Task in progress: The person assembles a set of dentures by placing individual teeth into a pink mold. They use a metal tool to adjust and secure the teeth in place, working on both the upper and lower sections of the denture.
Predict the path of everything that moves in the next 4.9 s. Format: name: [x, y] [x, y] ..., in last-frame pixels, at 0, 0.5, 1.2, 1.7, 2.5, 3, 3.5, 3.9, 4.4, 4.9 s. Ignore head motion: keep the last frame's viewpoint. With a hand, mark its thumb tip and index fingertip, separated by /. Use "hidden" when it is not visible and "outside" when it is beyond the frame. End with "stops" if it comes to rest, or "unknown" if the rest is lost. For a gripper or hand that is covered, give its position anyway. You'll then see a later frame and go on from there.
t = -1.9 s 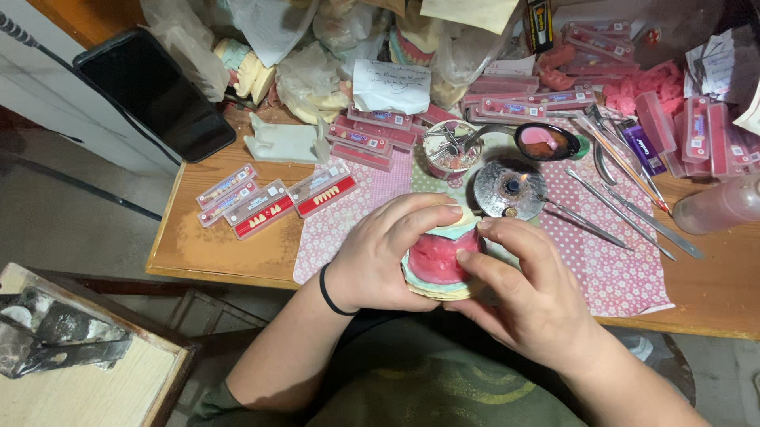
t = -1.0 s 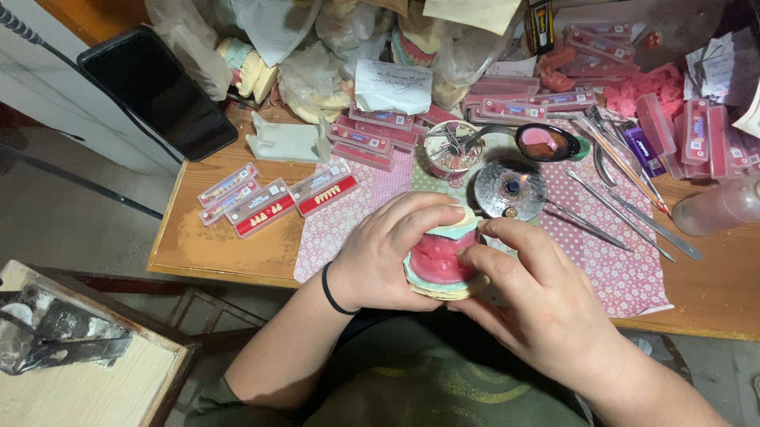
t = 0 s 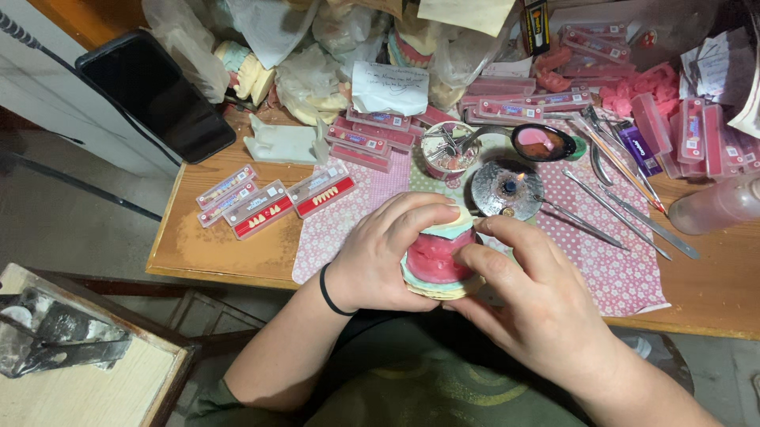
left hand: [444, 296]/[452, 214] [444, 294]/[449, 211] [447, 297]/[449, 212] [447, 299]/[449, 213] [452, 298]/[453, 212] [456, 301]/[455, 211] [455, 299]/[455, 213] [455, 299]/[455, 214] [457, 302]/[455, 211] [453, 315]/[455, 206]
right hand: [452, 299]/[465, 254] [451, 298]/[462, 250] [448, 302]/[457, 261] [448, 303]/[457, 262] [451, 302]/[464, 272] [454, 302]/[464, 271] [454, 303]/[465, 273] [454, 304]/[465, 272] [455, 301]/[465, 271] [457, 298]/[470, 269]

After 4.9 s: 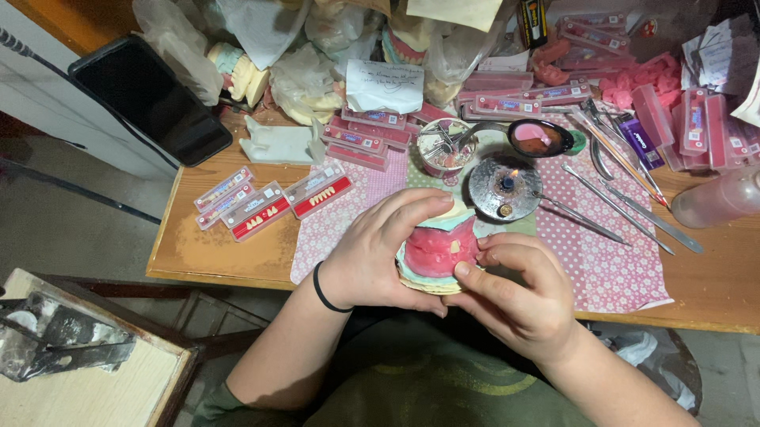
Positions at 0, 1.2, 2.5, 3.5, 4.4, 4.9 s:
pink wax denture model on articulator: [437, 246] [445, 237] [437, 229] [430, 228] [442, 223] [437, 224]
left hand: [447, 315]/[447, 204] [430, 243]/[452, 189] [397, 218]/[398, 163] [411, 214]/[407, 163] [417, 210]/[406, 158] [420, 209]/[413, 159]
right hand: [452, 297]/[464, 268] [457, 281]/[467, 259] [583, 114]/[627, 22] [601, 232]/[600, 233] [574, 210]/[565, 202] [575, 211]/[558, 199]

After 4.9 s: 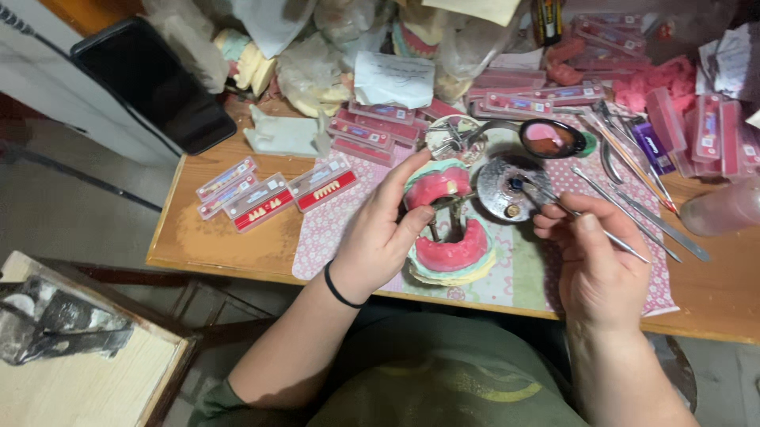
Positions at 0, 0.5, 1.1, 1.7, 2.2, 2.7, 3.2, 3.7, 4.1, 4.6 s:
metal wax carving tool: [585, 221] [588, 219] [620, 187] [522, 305] [564, 297] [579, 225] [579, 227] [578, 227] [577, 229] [502, 302]
left hand: [429, 208]/[423, 155] [415, 211]/[397, 157] [466, 292]/[461, 230] [455, 280]/[459, 229] [453, 283]/[458, 229] [460, 280]/[455, 234] [459, 282]/[451, 235] [461, 286]/[451, 236] [462, 282]/[452, 234] [459, 282]/[444, 237]
right hand: [587, 215]/[569, 202] [596, 215]/[575, 205] [628, 181]/[613, 180] [531, 327]/[516, 306] [566, 298]/[546, 286] [592, 226]/[570, 209] [593, 230]/[566, 213] [590, 232]/[564, 214] [585, 233]/[562, 215] [507, 334]/[490, 292]

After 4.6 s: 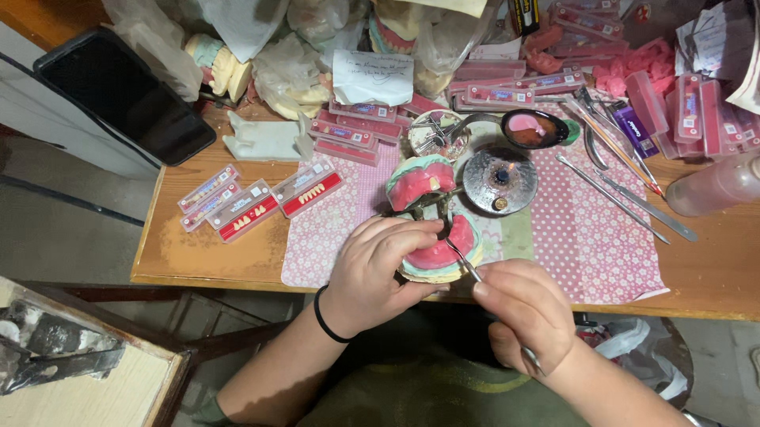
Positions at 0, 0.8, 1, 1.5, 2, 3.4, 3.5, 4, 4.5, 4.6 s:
pink wax denture model on articulator: [433, 218] [433, 218] [433, 219] [432, 217] [420, 208] [413, 205] stops
metal wax carving tool: [493, 300] [489, 306] [491, 306] [563, 280] [643, 190] [555, 212] stops
left hand: [450, 282]/[431, 238] [448, 278]/[433, 238] [450, 280]/[432, 240] [442, 273]/[431, 237] [428, 265]/[416, 229] [316, 203]/[302, 192] [316, 203]/[301, 194] [314, 204]/[303, 189] [310, 205]/[302, 197] [311, 204]/[302, 200]
right hand: [500, 332]/[482, 290] [490, 333]/[474, 295] [492, 326]/[473, 293] [564, 282]/[546, 265] [634, 183]/[628, 169] [578, 212]/[571, 207] [577, 211]/[571, 208] [573, 213]/[566, 209] stops

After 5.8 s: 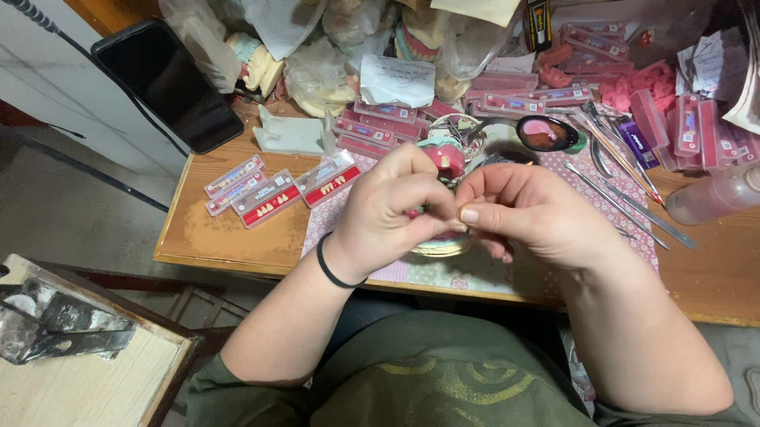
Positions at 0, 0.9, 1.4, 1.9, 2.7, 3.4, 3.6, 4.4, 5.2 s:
small ivory artificial tooth: [460, 222] [442, 216] [456, 212] [453, 214] [444, 214] stops
left hand: [464, 217]/[451, 211] [449, 271]/[414, 213] [451, 269]/[419, 213] [461, 260]/[454, 205] [454, 253]/[436, 217] [454, 252]/[436, 214] [454, 254]/[440, 204] [456, 250]/[440, 216] [456, 251]/[439, 217]

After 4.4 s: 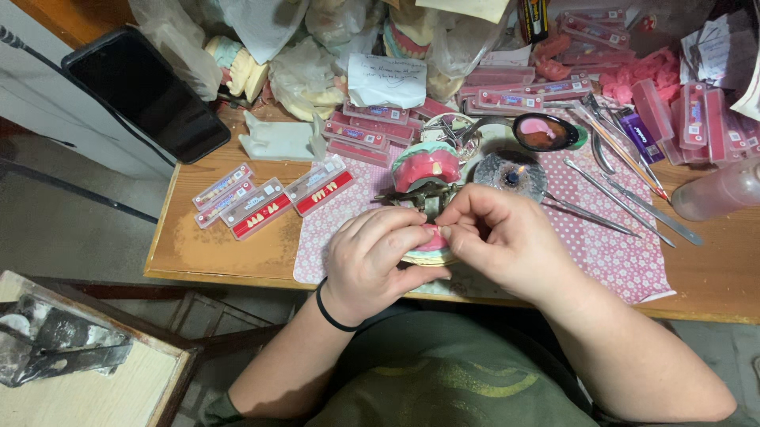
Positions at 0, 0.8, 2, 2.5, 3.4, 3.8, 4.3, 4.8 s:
pink wax denture model on articulator: [426, 203] [425, 203] [424, 204] [426, 202] [425, 204] [429, 208] [435, 225] [435, 227]
left hand: [450, 266]/[431, 231] [450, 267]/[431, 233] [449, 267]/[430, 233] [450, 268]/[431, 232] [452, 283]/[420, 228] [397, 160]/[412, 129] [419, 200]/[433, 170] [417, 203]/[433, 175]
right hand: [448, 237]/[443, 232] [447, 240]/[443, 233] [446, 241]/[442, 232] [446, 240]/[441, 230] [449, 243]/[440, 219] [432, 285]/[473, 193] [439, 283]/[480, 192] [438, 284]/[475, 198]

